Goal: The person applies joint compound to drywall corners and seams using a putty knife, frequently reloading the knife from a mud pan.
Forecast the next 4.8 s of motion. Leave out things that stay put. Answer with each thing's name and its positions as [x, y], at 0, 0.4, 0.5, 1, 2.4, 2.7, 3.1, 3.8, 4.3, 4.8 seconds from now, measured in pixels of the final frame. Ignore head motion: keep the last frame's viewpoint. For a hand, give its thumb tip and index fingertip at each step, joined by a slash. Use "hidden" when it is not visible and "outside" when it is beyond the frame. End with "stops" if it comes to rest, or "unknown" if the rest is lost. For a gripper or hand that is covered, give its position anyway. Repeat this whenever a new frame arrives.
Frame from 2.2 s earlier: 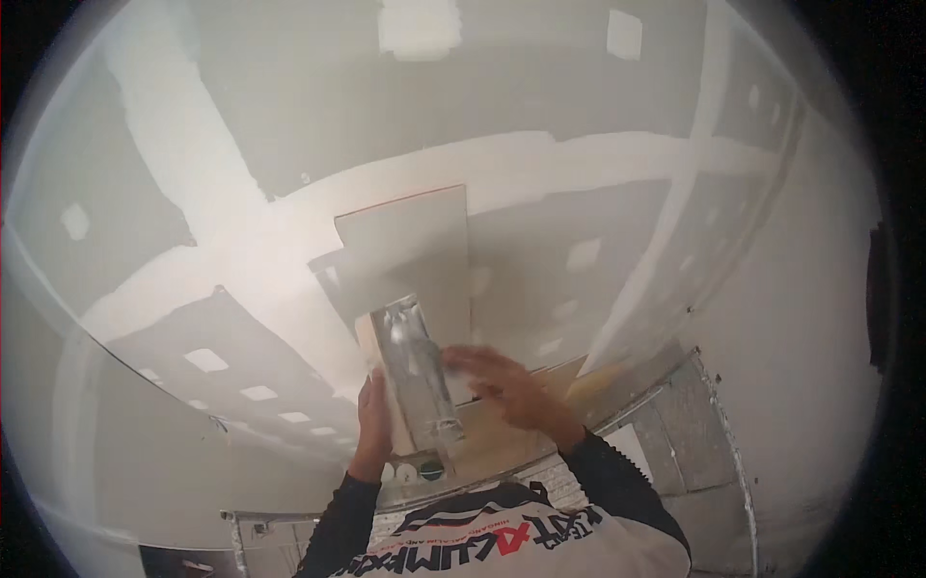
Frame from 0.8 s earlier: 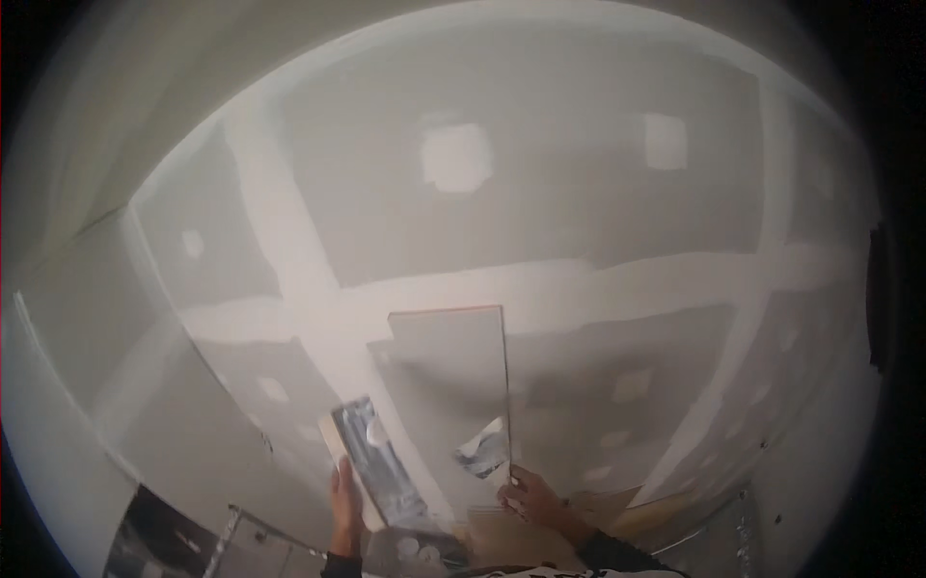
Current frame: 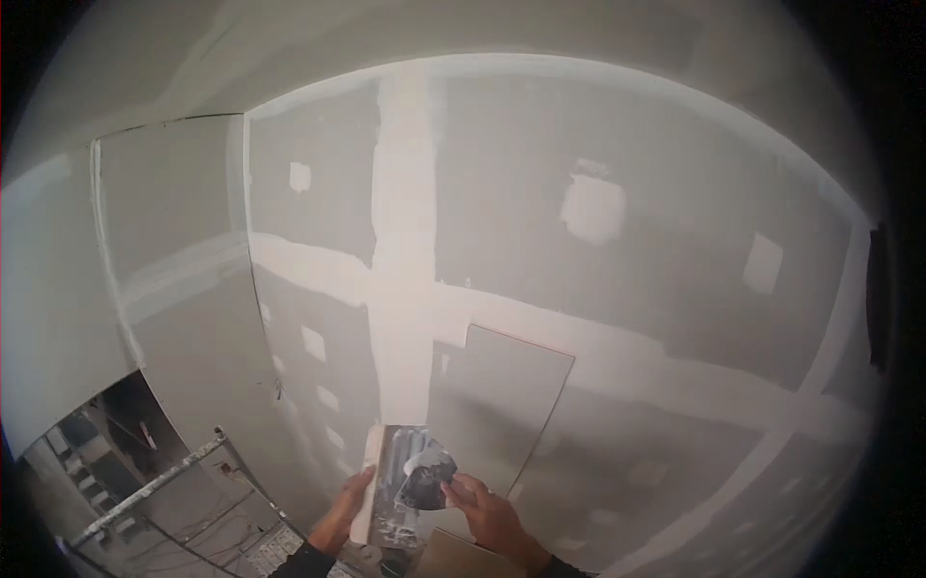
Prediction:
wide steel scraper with wooden grip: [391, 486] [368, 442] [382, 444] [355, 469] [241, 417] [311, 429] [317, 434] [281, 435] [236, 435] [236, 438]
putty knife with white handle: [433, 483] [446, 491] [427, 478] [388, 457] [312, 450] [348, 426] [356, 451] [312, 398] [321, 434] [270, 420]
left hand: [366, 465]/[385, 468] [346, 438]/[349, 433] [363, 445]/[364, 439] [333, 450]/[357, 456] [225, 417]/[232, 418] [292, 431]/[297, 428] [307, 428]/[330, 435] [263, 430]/[271, 429] [216, 427]/[231, 431] [225, 439]/[229, 439]
right hand: [469, 505]/[444, 486] [464, 509]/[459, 501] [445, 502]/[438, 494] [423, 477]/[398, 455] [327, 467]/[320, 469] [357, 446]/[351, 440] [386, 482]/[368, 456] [320, 424]/[314, 418] [327, 447]/[317, 436] [288, 435]/[278, 433]

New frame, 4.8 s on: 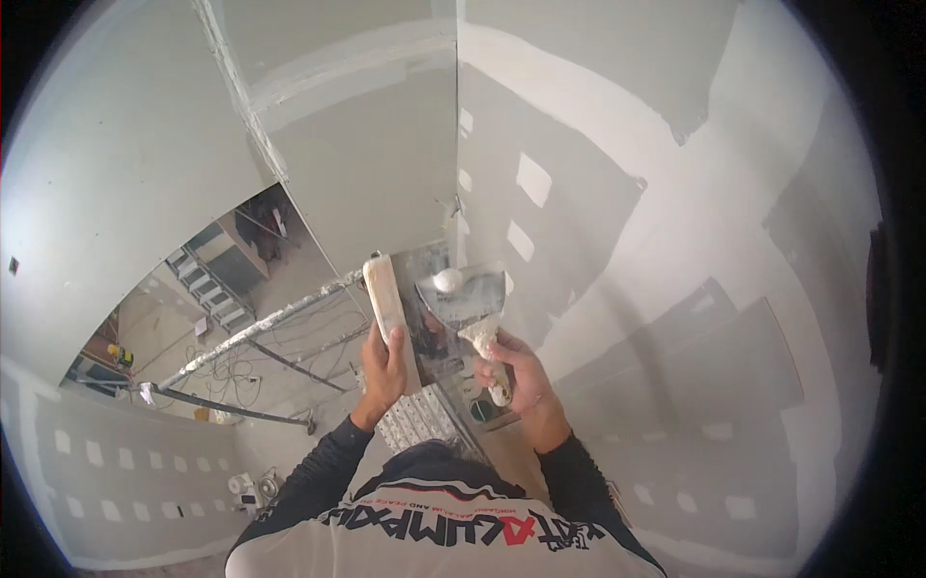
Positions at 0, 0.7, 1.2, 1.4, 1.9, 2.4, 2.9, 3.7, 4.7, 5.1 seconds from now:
wide steel scraper with wooden grip: [409, 318] [350, 263] [363, 209] [376, 218] [360, 194] [382, 184] [379, 164] [374, 215] [342, 163] [361, 196]
putty knife with white handle: [470, 311] [456, 276] [400, 201] [404, 175] [441, 204] [420, 158] [443, 165] [405, 215] [451, 88] outside
left hand: [395, 322]/[397, 312] [326, 255]/[342, 258] [346, 212]/[352, 207] [353, 207]/[364, 209] [341, 184]/[359, 190] [364, 176]/[375, 180] [363, 146]/[381, 159] [382, 186]/[387, 204] [329, 151]/[347, 155] [346, 184]/[361, 191]
right hand: [492, 343]/[476, 330] [457, 309]/[451, 298] [411, 222]/[402, 219] [410, 206]/[405, 194] [438, 234]/[440, 212] [418, 183]/[416, 172] [452, 196]/[444, 171] [425, 202]/[422, 216] [454, 112]/[453, 107] outside

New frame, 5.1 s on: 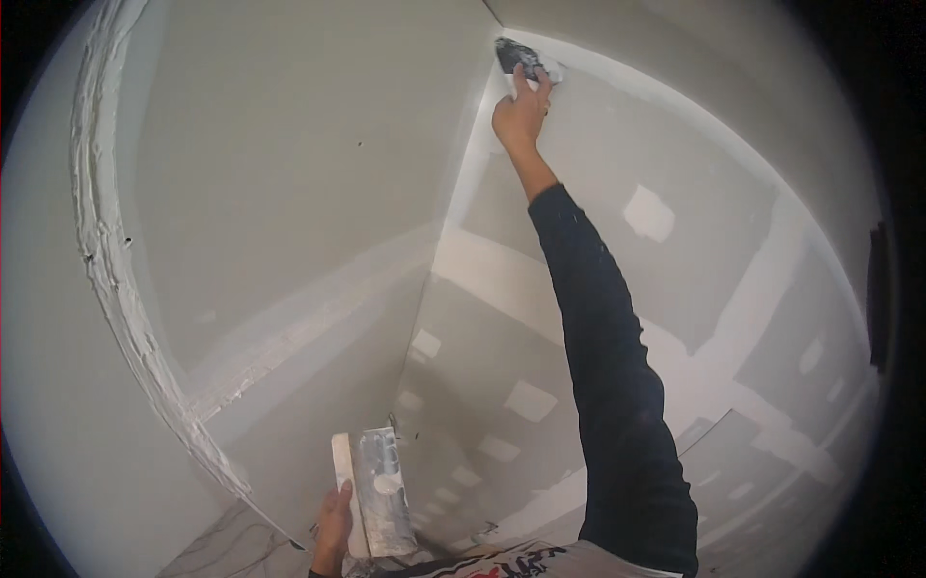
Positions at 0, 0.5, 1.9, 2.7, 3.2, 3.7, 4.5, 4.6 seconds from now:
wide steel scraper with wooden grip: [372, 491] [376, 496] [368, 501] [371, 494] [378, 448] [392, 422] [394, 467] [385, 464]
putty knife with white handle: [525, 66] [532, 98] [476, 263] [432, 418] [496, 452] [440, 461] [458, 457] [471, 451]
left hand: [347, 482]/[357, 480] [347, 484]/[354, 481] [342, 487]/[354, 485] [349, 483]/[367, 482] [354, 438]/[363, 434] [381, 442]/[372, 428] [378, 451]/[386, 453] [370, 448]/[380, 450]
right hand: [515, 95]/[524, 64] [511, 119]/[518, 94] [456, 286]/[464, 258] [440, 454]/[439, 420] [503, 484]/[495, 457] [464, 482]/[445, 470] [489, 480]/[471, 459] [500, 474]/[485, 452]

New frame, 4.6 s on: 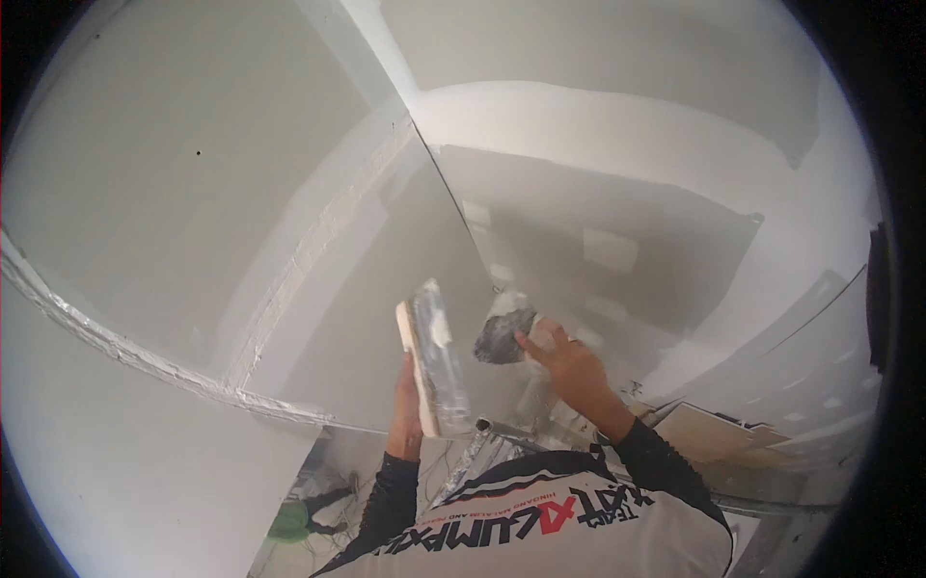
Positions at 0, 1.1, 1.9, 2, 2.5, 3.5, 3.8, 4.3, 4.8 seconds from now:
wide steel scraper with wooden grip: [433, 361] [463, 399] [406, 335] [405, 338] [415, 348] [388, 413] [388, 416] [385, 402] [389, 406]
putty knife with white handle: [509, 332] [460, 369] [509, 330] [506, 324] [478, 316] outside outside [375, 72] outside
left hand: [407, 352]/[430, 347] [425, 366]/[445, 358] [369, 345]/[382, 331] [372, 349]/[384, 336] [380, 354]/[397, 341] [360, 416]/[385, 402] [357, 414]/[381, 401] [355, 393]/[382, 385] [359, 404]/[385, 393]
right hand: [553, 354]/[524, 331] [518, 368]/[483, 352] [536, 353]/[519, 343] [532, 350]/[516, 340] [517, 331]/[500, 328] outside [312, 14]/outside [416, 91]/[387, 59] outside

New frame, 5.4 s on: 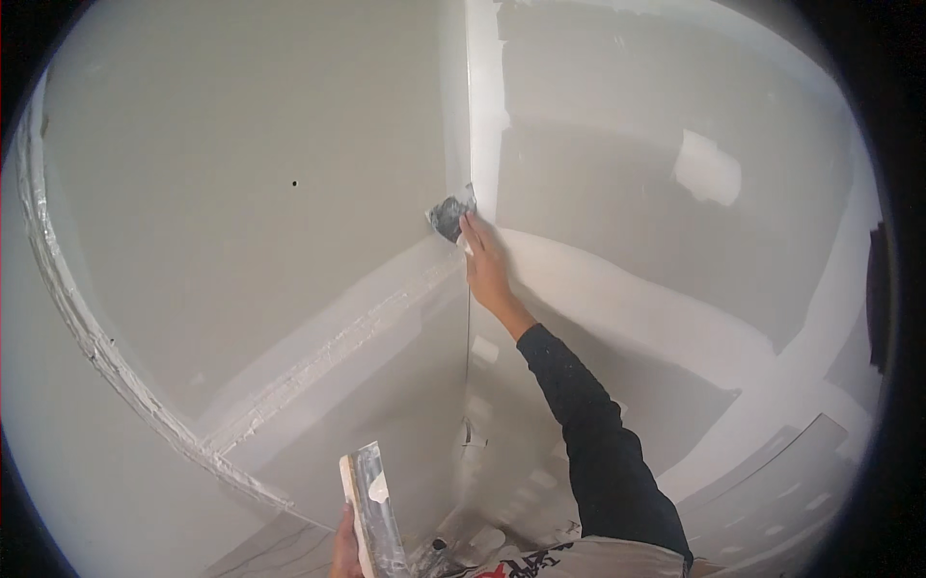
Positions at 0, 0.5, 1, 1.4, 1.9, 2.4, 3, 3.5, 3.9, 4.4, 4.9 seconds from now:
wide steel scraper with wooden grip: [372, 512] [374, 500] [367, 516] [306, 514] [317, 474] [418, 504] [358, 499] [381, 508] [395, 480] [412, 471] [318, 487]
putty knife with white handle: [453, 220] [441, 289] [406, 521] [480, 465] [451, 518] [445, 528] [459, 505] [459, 506] [429, 535] [421, 501] [453, 303]
left hand: [344, 501]/[367, 496] [346, 495]/[371, 493] [340, 506]/[371, 507] [271, 514]/[294, 499] [284, 483]/[290, 467] [395, 517]/[386, 498] [345, 492]/[343, 484] [363, 496]/[382, 494] [383, 489]/[372, 477] [387, 481]/[380, 467] [308, 486]/[302, 482]
right hand: [473, 251]/[465, 213] [463, 326]/[448, 294] [452, 517]/[420, 515] [485, 502]/[477, 478] [479, 540]/[461, 526] [455, 529]/[438, 526] [482, 533]/[465, 519] [484, 541]/[472, 512] [455, 542]/[441, 536] [436, 523]/[423, 514] [429, 325]/[448, 307]

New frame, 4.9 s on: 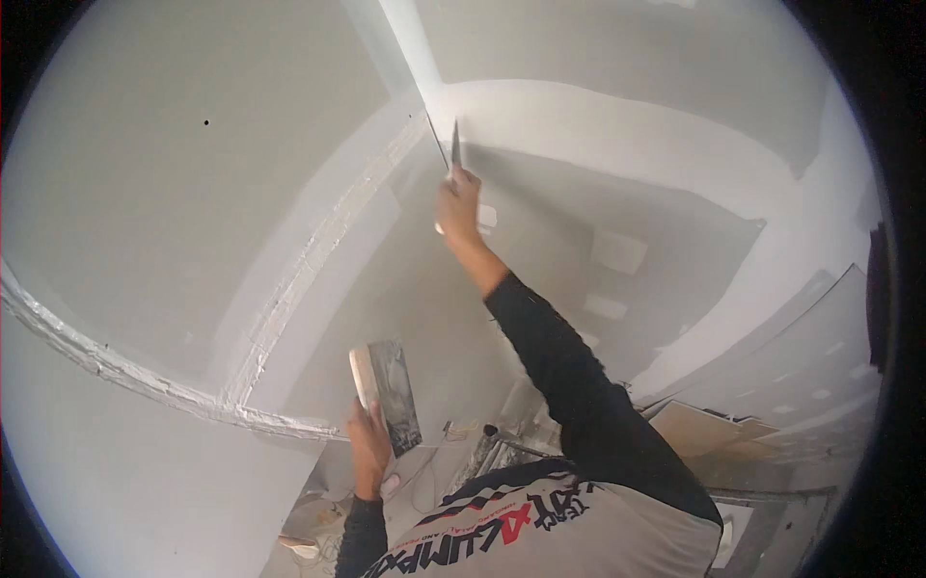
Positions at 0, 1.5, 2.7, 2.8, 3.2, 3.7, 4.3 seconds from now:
wide steel scraper with wooden grip: [383, 399] [451, 376] [460, 319] [424, 321] [382, 397] [384, 425] [444, 375]
putty knife with white handle: [456, 155] [484, 359] [510, 343] [520, 328] [452, 173] [429, 155] [455, 358]
left hand: [373, 400]/[365, 400] [429, 359]/[452, 354] [448, 334]/[433, 320] [414, 333]/[397, 323] [376, 406]/[366, 401] [371, 430]/[368, 426] [427, 361]/[447, 358]
right hand: [438, 184]/[452, 161] [525, 385]/[499, 364] [552, 367]/[528, 354] [547, 355]/[527, 338] [448, 195]/[454, 175] [416, 180]/[431, 158] [507, 377]/[478, 351]

